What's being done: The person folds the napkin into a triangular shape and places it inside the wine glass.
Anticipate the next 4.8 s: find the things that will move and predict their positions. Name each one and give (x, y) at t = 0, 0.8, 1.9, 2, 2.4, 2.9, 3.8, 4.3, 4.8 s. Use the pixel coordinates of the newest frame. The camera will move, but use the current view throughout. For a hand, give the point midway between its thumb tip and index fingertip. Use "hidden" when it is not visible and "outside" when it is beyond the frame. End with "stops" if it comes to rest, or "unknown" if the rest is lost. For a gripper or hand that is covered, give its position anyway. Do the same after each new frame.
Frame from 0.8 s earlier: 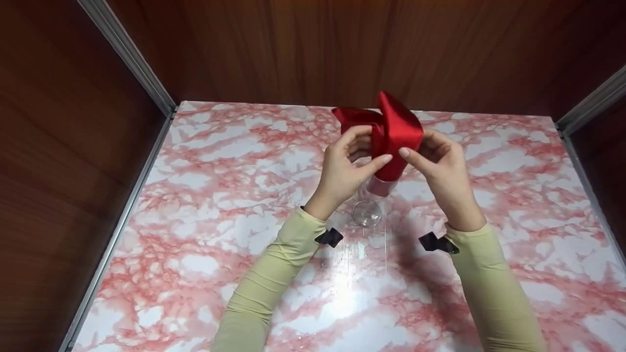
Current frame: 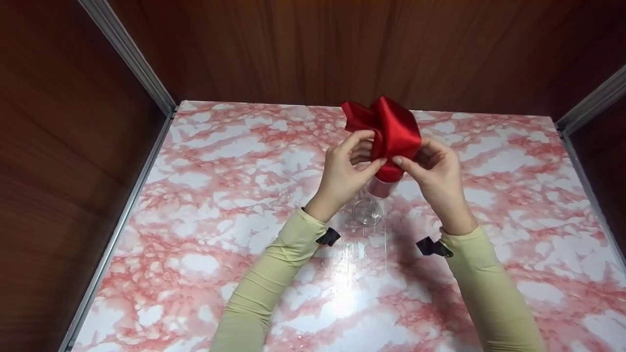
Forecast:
red satin napkin: (388, 138) (382, 135) (381, 135) (382, 133) (379, 127) (381, 132) (380, 133) (393, 123) (404, 137)
clear wine glass: (376, 193) (374, 190) (372, 189) (371, 188) (370, 177) stops
left hand: (387, 146) (376, 145) (378, 144) (378, 143) (375, 131) (378, 142) (377, 145) stops
right hand: (402, 149) (396, 146) (399, 146) (398, 143) (396, 133) (400, 131) (411, 104) (421, 95) (427, 132)

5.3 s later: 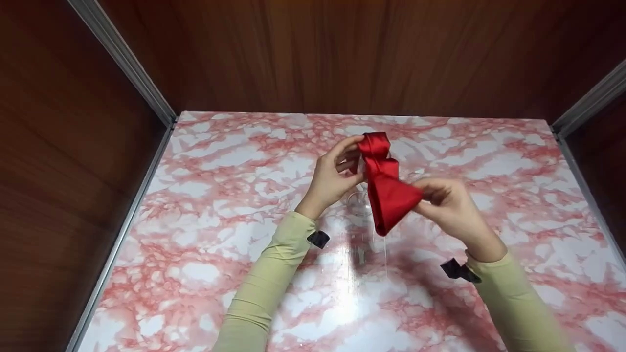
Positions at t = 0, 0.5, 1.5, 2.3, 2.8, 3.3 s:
red satin napkin: (384, 178) (385, 181) (376, 172) (375, 157) stops
left hand: (371, 152) (371, 153) (368, 156) (369, 165) (376, 175) (384, 180)
right hand: (409, 195) (402, 197) (396, 182) (400, 176) (406, 164) (407, 154)

